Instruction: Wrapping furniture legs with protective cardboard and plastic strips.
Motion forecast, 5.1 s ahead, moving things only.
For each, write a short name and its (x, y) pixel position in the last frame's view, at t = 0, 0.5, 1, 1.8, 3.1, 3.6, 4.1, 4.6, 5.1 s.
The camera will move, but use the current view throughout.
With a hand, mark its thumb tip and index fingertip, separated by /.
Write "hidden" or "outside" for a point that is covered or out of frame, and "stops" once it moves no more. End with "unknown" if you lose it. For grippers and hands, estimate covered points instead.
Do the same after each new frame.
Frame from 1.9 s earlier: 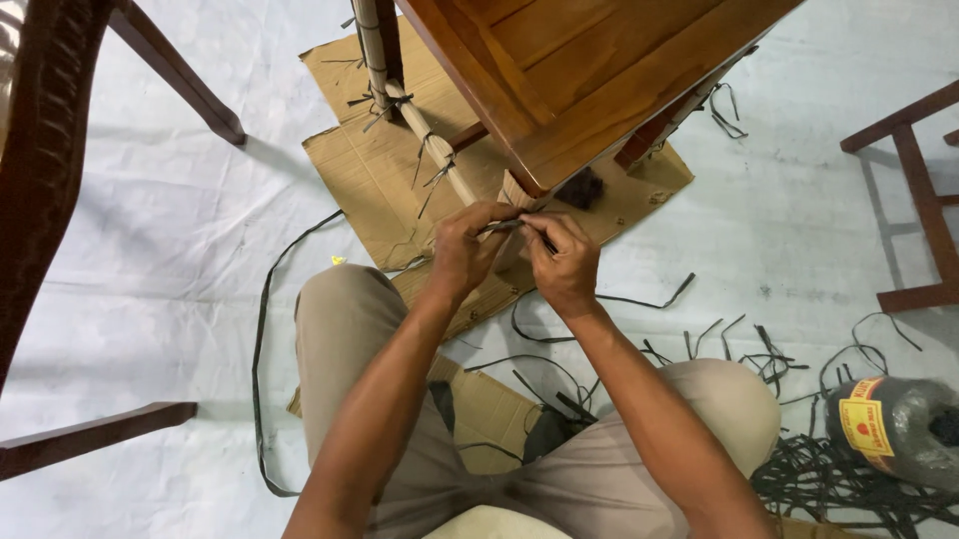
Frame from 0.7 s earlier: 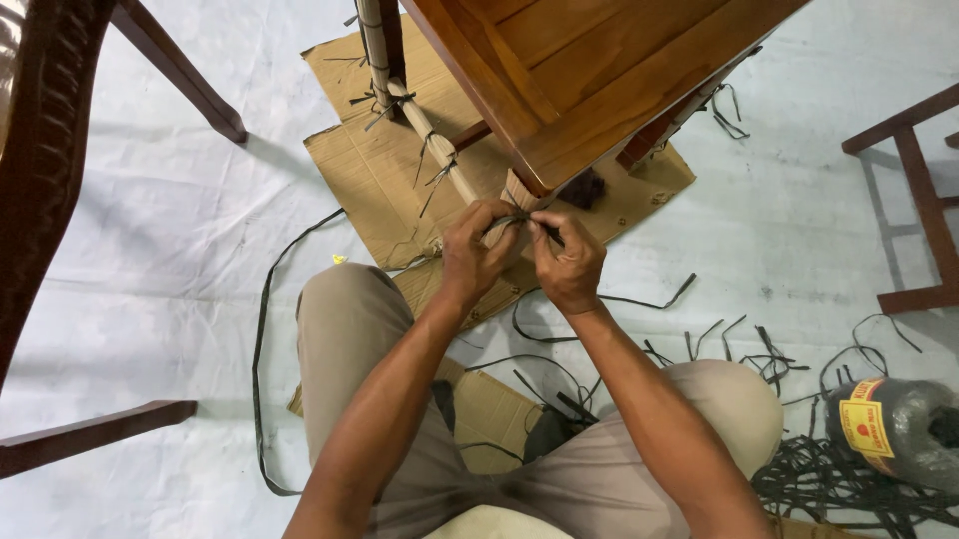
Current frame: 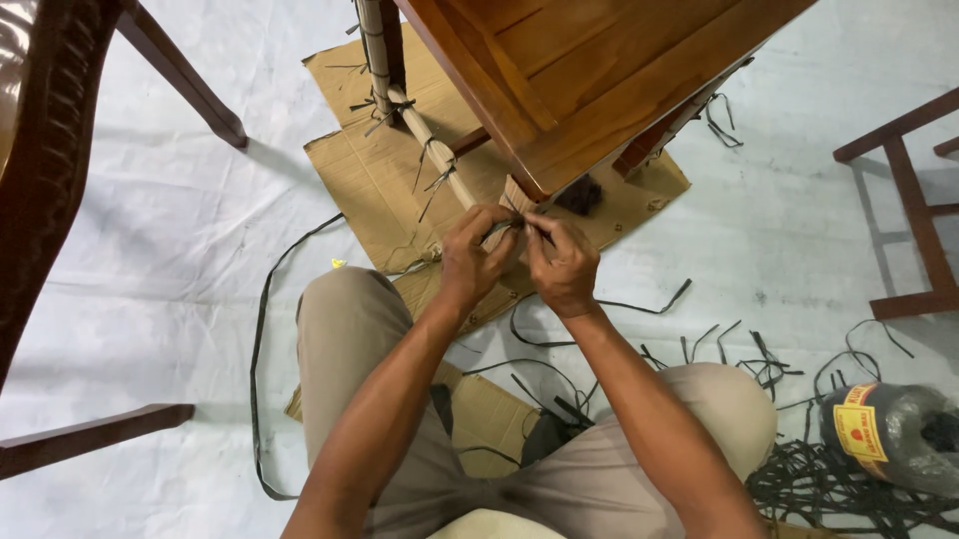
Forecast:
black plastic tie strip: (515, 220) (513, 220) (513, 205) (518, 215) (520, 224) (511, 221) (547, 237) stops
left hand: (513, 229)/(509, 218) (514, 229)/(509, 217) (514, 229)/(513, 218) (507, 223)/(508, 215) (499, 198)/(502, 200) (521, 236)/(505, 228) (513, 240)/(503, 240) (543, 263)/(535, 269) (605, 311)/(594, 310)
right hand: (530, 228)/(531, 218) (530, 231)/(527, 215) (528, 231)/(526, 216) (522, 235)/(517, 229) (527, 256)/(532, 260) (521, 266)/(520, 249) (523, 272)/(519, 263) (540, 287)/(549, 284) (596, 324)/(595, 325)

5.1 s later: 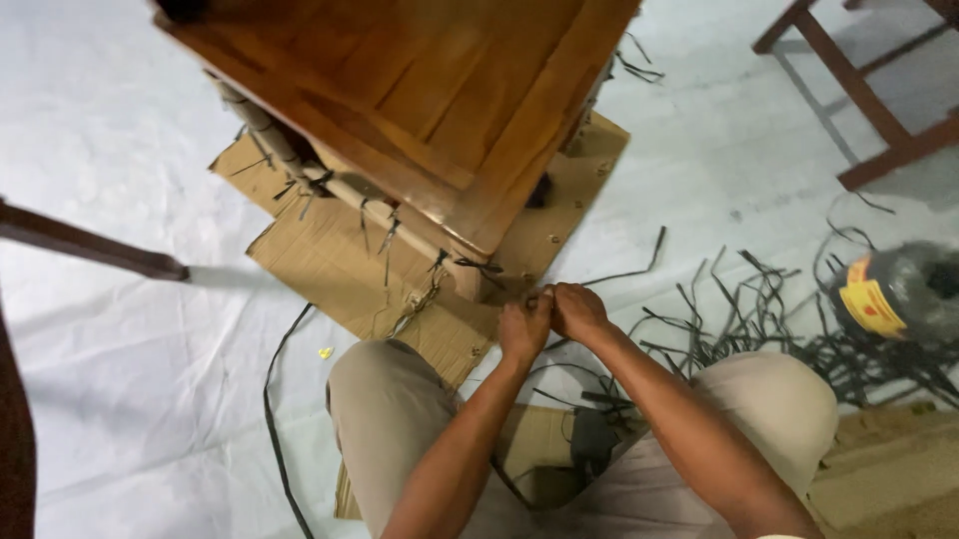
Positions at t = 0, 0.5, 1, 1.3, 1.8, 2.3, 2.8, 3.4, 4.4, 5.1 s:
black plastic tie strip: hidden hidden hidden (724, 340) (696, 352) (744, 320) (640, 321) (599, 278) (474, 234) (476, 238)
left hand: (550, 291)/(542, 291) (651, 361)/(641, 347) (664, 394)/(656, 376) (634, 389)/(630, 372) (616, 387)/(609, 371) (654, 366)/(649, 353) (631, 287)/(636, 286) (592, 264)/(598, 268) (435, 241)/(434, 203) (428, 262)/(426, 259)
right hand: (548, 304)/(549, 305) (622, 368)/(625, 359) (687, 401)/(688, 394) (690, 388)/(705, 382) (674, 385)/(689, 375) (736, 335)/(732, 320) (648, 365)/(642, 363) (597, 303)/(604, 263) (488, 209)/(482, 192) (493, 227)/(492, 230)

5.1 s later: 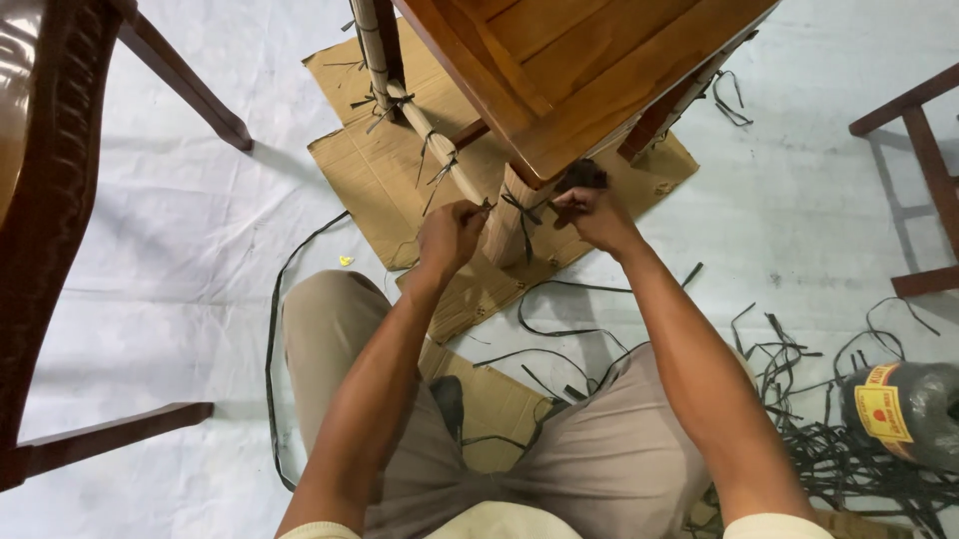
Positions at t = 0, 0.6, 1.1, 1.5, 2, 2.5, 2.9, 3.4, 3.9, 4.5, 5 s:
black plastic tie strip: (536, 207) (523, 240) (530, 255) (524, 260) (522, 253) (521, 247) (512, 234) (511, 231) (513, 220) (511, 229) (516, 227)
left hand: (485, 214)/(482, 212) (503, 232)/(506, 230) (522, 248)/(523, 250) (519, 250)/(525, 251) (519, 251)/(520, 251) (513, 257)/(517, 248) (510, 253)/(505, 249) (500, 230)/(510, 235) (505, 229)/(513, 231) (510, 248)/(508, 236) (497, 232)/(495, 232)
right hand: (555, 203)/(552, 207) (549, 232)/(550, 231) (537, 262)/(542, 261) (527, 270)/(524, 264) (527, 241)/(530, 238) (527, 234)/(534, 231) (534, 249)/(520, 234) (520, 241)/(520, 235) (519, 234)/(527, 229) (525, 244)/(520, 237) (537, 234)/(540, 227)

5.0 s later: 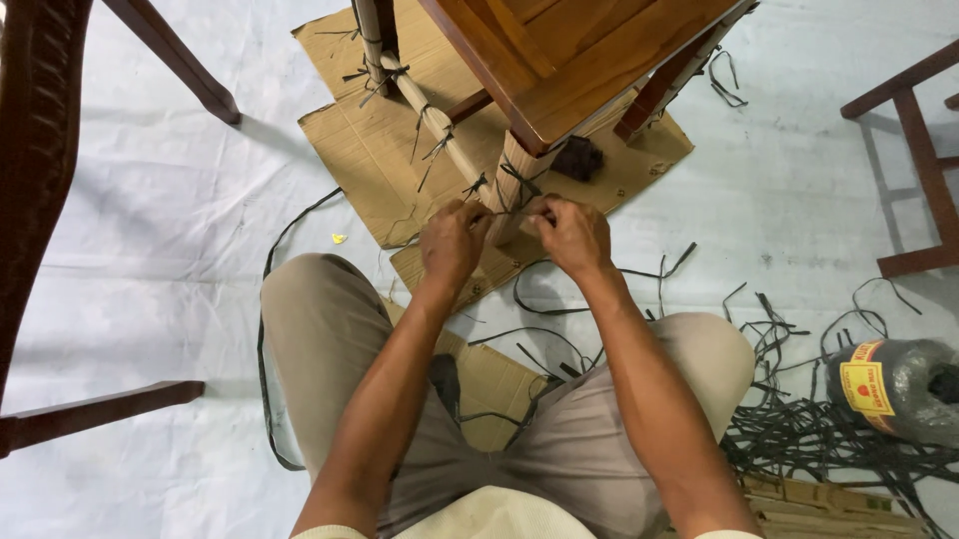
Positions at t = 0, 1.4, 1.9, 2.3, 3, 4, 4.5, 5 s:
left hand: (490, 217)/(487, 216) (512, 236)/(515, 231) (510, 238)/(512, 231) (506, 237)/(509, 232) (504, 207)/(513, 215) (510, 217)/(510, 214) (506, 216)/(502, 211) (509, 214)/(502, 213)
right hand: (531, 218)/(534, 211) (512, 242)/(511, 237) (514, 218)/(521, 219) (522, 215)/(518, 209) (520, 213)/(519, 205) (525, 218)/(522, 208) (520, 219)/(518, 209) (538, 205)/(534, 209)

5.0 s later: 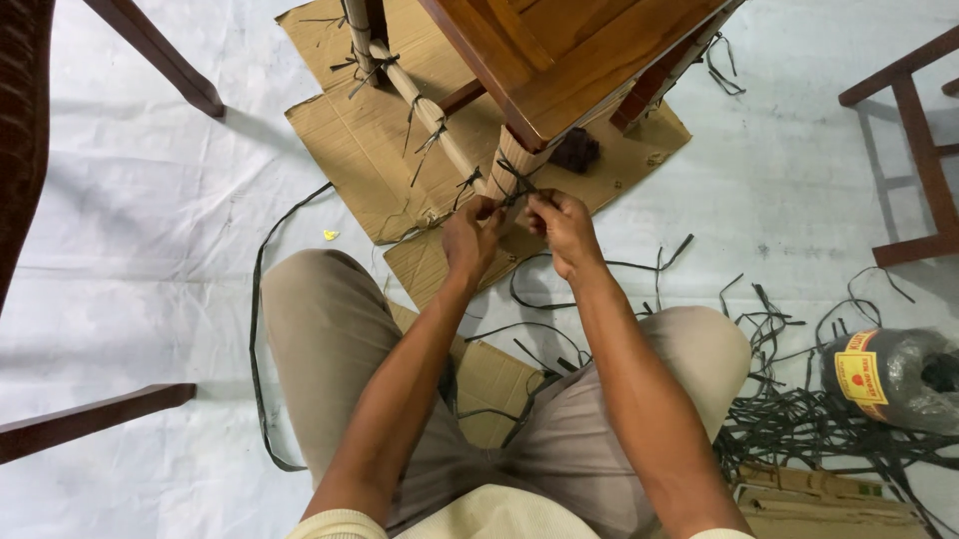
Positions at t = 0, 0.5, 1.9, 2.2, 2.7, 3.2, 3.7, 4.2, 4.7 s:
black plastic tie strip: (511, 199) (513, 195) (541, 196) stops
thin black plastic strip: hidden hidden (741, 305) (761, 324) (761, 324) (761, 324) (761, 324) (713, 311) (699, 319)
long black plastic strip: (536, 323) (536, 323) (536, 323) (536, 323) (688, 341) (651, 321) (649, 276) stops
left hand: (502, 208)/(495, 207) (505, 207)/(497, 205) (590, 326)/(587, 323) (617, 345)/(612, 341) (620, 338)/(612, 336) (606, 298)/(609, 306) (575, 304)/(548, 281) (576, 305)/(563, 287) (596, 299)/(591, 293)
right hand: (532, 198)/(528, 202) (535, 192)/(530, 195) (725, 308)/(721, 304) (660, 365)/(657, 359) (636, 353)/(647, 341) (583, 350)/(584, 345) (654, 333)/(661, 335) (659, 326)/(663, 327) (633, 305)/(608, 304)

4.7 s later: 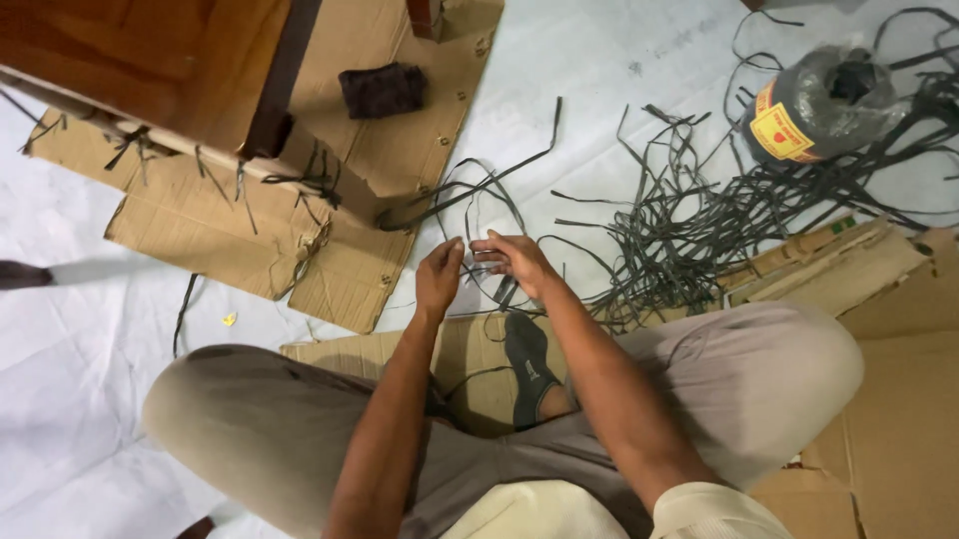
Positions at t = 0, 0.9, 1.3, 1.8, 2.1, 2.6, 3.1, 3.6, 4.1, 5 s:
thin black plastic strip: (469, 247) (417, 280) (394, 300) (366, 269) (350, 268) (273, 207) (262, 208) (258, 222) (261, 249) (255, 283)
left hand: (459, 247)/(458, 241) (404, 240)/(411, 249) (405, 238)/(405, 241) (418, 244)/(421, 244) (396, 242)/(399, 249) (278, 227)/(282, 224) (296, 209)/(281, 171) (293, 224)/(295, 225) (319, 243)/(324, 247) (339, 239)/(344, 247)
right hand: (493, 231)/(478, 241) (474, 270)/(477, 259) (539, 233)/(549, 226) (429, 243)/(424, 250) (426, 248)/(433, 255) (431, 165)/(437, 171) (327, 155)/(321, 144) (354, 182)/(342, 184) (353, 204)/(364, 213) (350, 242)/(356, 238)

